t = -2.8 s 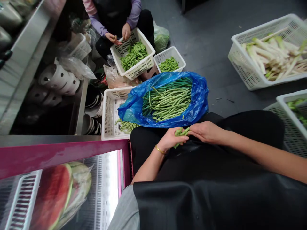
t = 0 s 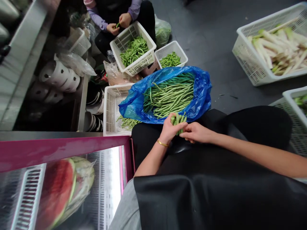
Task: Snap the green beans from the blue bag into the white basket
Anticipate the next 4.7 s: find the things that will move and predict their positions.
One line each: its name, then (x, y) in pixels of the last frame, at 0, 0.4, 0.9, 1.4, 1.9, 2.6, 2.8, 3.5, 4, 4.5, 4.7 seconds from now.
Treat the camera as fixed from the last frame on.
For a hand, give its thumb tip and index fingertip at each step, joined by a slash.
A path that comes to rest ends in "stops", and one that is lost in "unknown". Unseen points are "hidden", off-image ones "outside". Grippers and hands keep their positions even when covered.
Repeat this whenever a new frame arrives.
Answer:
bunch of snapped green beans: (179, 123) (181, 128) (169, 121) hidden hidden hidden hidden hidden hidden hidden hidden
long green bean: hidden hidden hidden hidden (177, 116) (192, 114) (187, 129) (184, 132) (183, 130) hidden hidden
left hand: (186, 124)/(177, 121) (192, 133)/(183, 126) (167, 114)/(160, 114) (124, 104)/(110, 99) (176, 109)/(180, 114) (184, 120)/(183, 131) (165, 111)/(169, 120) (189, 126)/(189, 132) (187, 125)/(187, 132) (176, 118)/(177, 121) (176, 118)/(174, 123)
right hand: (181, 136)/(188, 138) (188, 124)/(195, 132) (174, 106)/(181, 113) (189, 86)/(190, 87) (192, 122)/(194, 124) (199, 113)/(193, 111) (186, 129)/(183, 130) (191, 117)/(194, 125) (186, 122)/(187, 124) (175, 117)/(172, 114) (168, 106)/(171, 108)

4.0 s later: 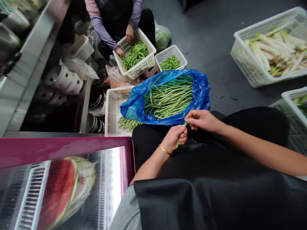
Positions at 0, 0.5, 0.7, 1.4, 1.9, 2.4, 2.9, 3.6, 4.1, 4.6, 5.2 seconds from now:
bunch of snapped green beans: hidden (172, 128) (169, 126) (170, 119) (170, 113) (158, 107) (169, 122) (173, 125) (175, 126) (178, 123) (168, 123)
long green bean: hidden hidden hidden hidden (172, 101) (162, 103) (171, 110) (179, 117) (180, 124) hidden hidden
left hand: (186, 125)/(186, 132) (176, 119)/(177, 122) (175, 119)/(174, 123) (173, 117)/(168, 124) (183, 113)/(177, 108) (166, 101)/(163, 106) (168, 106)/(169, 108) (175, 115)/(175, 118) (179, 114)/(177, 119) (188, 124)/(181, 126) (171, 117)/(171, 117)
right hand: (185, 122)/(186, 124) (175, 117)/(172, 115) (168, 107)/(171, 109) (181, 104)/(180, 105) (172, 98)/(173, 98) (180, 110)/(178, 111) (186, 104)/(188, 108) (177, 119)/(179, 120) (179, 122)/(180, 123) (182, 123)/(193, 124) (192, 111)/(192, 109)

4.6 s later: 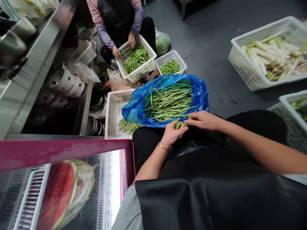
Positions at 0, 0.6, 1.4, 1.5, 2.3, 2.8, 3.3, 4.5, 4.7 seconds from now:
bunch of snapped green beans: (179, 127) (169, 126) (175, 128) (175, 128) (179, 131) (172, 127) (173, 127) (171, 129) (173, 128)
long green bean: hidden (181, 115) (176, 118) (174, 118) (197, 106) (188, 138) (194, 117) hidden hidden
left hand: (189, 128)/(182, 129) (172, 121)/(172, 121) (179, 116)/(181, 118) (183, 119)/(181, 120) (189, 133)/(194, 133) (174, 116)/(174, 121) (188, 128)/(181, 118) (174, 122)/(176, 120) (176, 118)/(177, 118)
right hand: (183, 126)/(193, 128) (192, 114)/(193, 112) (192, 125)/(195, 125) (192, 130)/(194, 130) (195, 105)/(191, 107) (186, 137)/(182, 136) (186, 131)/(190, 134) (186, 103)/(189, 105) (185, 118)/(187, 119)

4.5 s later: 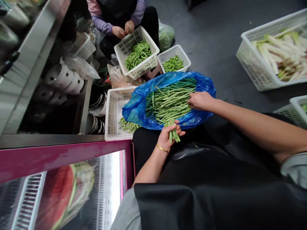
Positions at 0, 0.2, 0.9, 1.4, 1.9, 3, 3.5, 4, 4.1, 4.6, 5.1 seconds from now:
bunch of snapped green beans: (173, 132) (175, 131) (178, 139) (174, 135) (176, 132) (111, 114) hidden hidden hidden hidden hidden
long green bean: hidden (177, 119) (178, 121) (190, 134) (189, 131) hidden hidden hidden hidden hidden hidden
long green bean: hidden hidden hidden hidden hidden hidden hidden (170, 114) (174, 117) (185, 127) (188, 132)
left hand: (177, 125)/(178, 122) (178, 120)/(180, 119) (183, 130)/(185, 131) (177, 124)/(177, 127) (183, 124)/(179, 126) (118, 114)/(99, 108) (185, 120)/(185, 121) (178, 113)/(179, 114) (181, 115)/(181, 115) (193, 131)/(194, 134) (172, 116)/(176, 121)
right hand: (189, 104)/(192, 105) (188, 120)/(191, 121) (207, 134)/(204, 139) (190, 134)/(190, 134) (187, 135)/(183, 136) (194, 110)/(195, 108) (187, 98)/(187, 97) (188, 117)/(186, 118) (189, 123)/(189, 125) (203, 123)/(196, 119) (189, 131)/(189, 130)

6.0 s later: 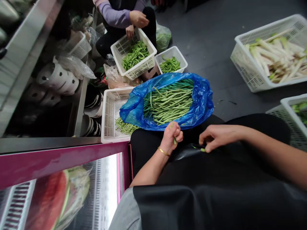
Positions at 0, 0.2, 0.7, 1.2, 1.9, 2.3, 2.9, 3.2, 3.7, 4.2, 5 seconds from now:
bunch of snapped green beans: (175, 139) (173, 130) (178, 128) (179, 142) (156, 127) (185, 135) (170, 125) (179, 134) (187, 135) (172, 129) (174, 127)
long green bean: hidden hidden (177, 119) (179, 131) (205, 134) (193, 130) (193, 120) (188, 128) hidden hidden hidden
left hand: (179, 124)/(179, 129) (178, 120)/(179, 125) (186, 124)/(187, 128) (182, 130)/(185, 135) (158, 114)/(161, 122) (193, 133)/(187, 138) (185, 125)/(181, 125) (191, 133)/(187, 134) (192, 132)/(189, 133) (171, 132)/(171, 132) (184, 118)/(180, 120)
right hand: (198, 141)/(197, 140) (188, 108)/(189, 108) (190, 142)/(196, 145) (199, 134)/(195, 132) (185, 136)/(186, 135) (191, 141)/(194, 142) (187, 132)/(193, 136) (189, 135)/(191, 133) (193, 125)/(198, 135) (175, 100)/(176, 100) (174, 113)/(177, 113)

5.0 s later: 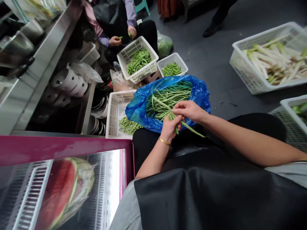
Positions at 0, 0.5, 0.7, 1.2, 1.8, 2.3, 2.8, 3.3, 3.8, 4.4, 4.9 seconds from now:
bunch of snapped green beans: (174, 123) (163, 123) (164, 124) (172, 134) (171, 129) (172, 133) (174, 133) (168, 129) (176, 131) (180, 141) (177, 137)
long green bean: (178, 118) (161, 114) (161, 116) (189, 110) (185, 116) (181, 131) hidden hidden hidden hidden hidden
long green bean: hidden hidden hidden hidden hidden hidden hidden hidden (175, 121) (188, 128) (184, 126)
left hand: (182, 114)/(179, 117) (165, 113)/(165, 115) (168, 116)/(169, 118) (179, 125)/(180, 130) (179, 123)/(174, 124) (181, 130)/(178, 127) (179, 128)/(179, 124) (169, 117)/(173, 120) (181, 121)/(179, 122) (189, 133)/(188, 136) (186, 131)/(181, 130)
right hand: (173, 109)/(176, 110) (189, 121)/(193, 128) (207, 107)/(203, 113) (183, 105)/(188, 110) (181, 118)/(183, 120) (183, 126)/(183, 131) (189, 130)/(191, 130) (165, 112)/(167, 112) (190, 140)/(194, 143) (192, 119)/(189, 121) (182, 129)/(183, 130)

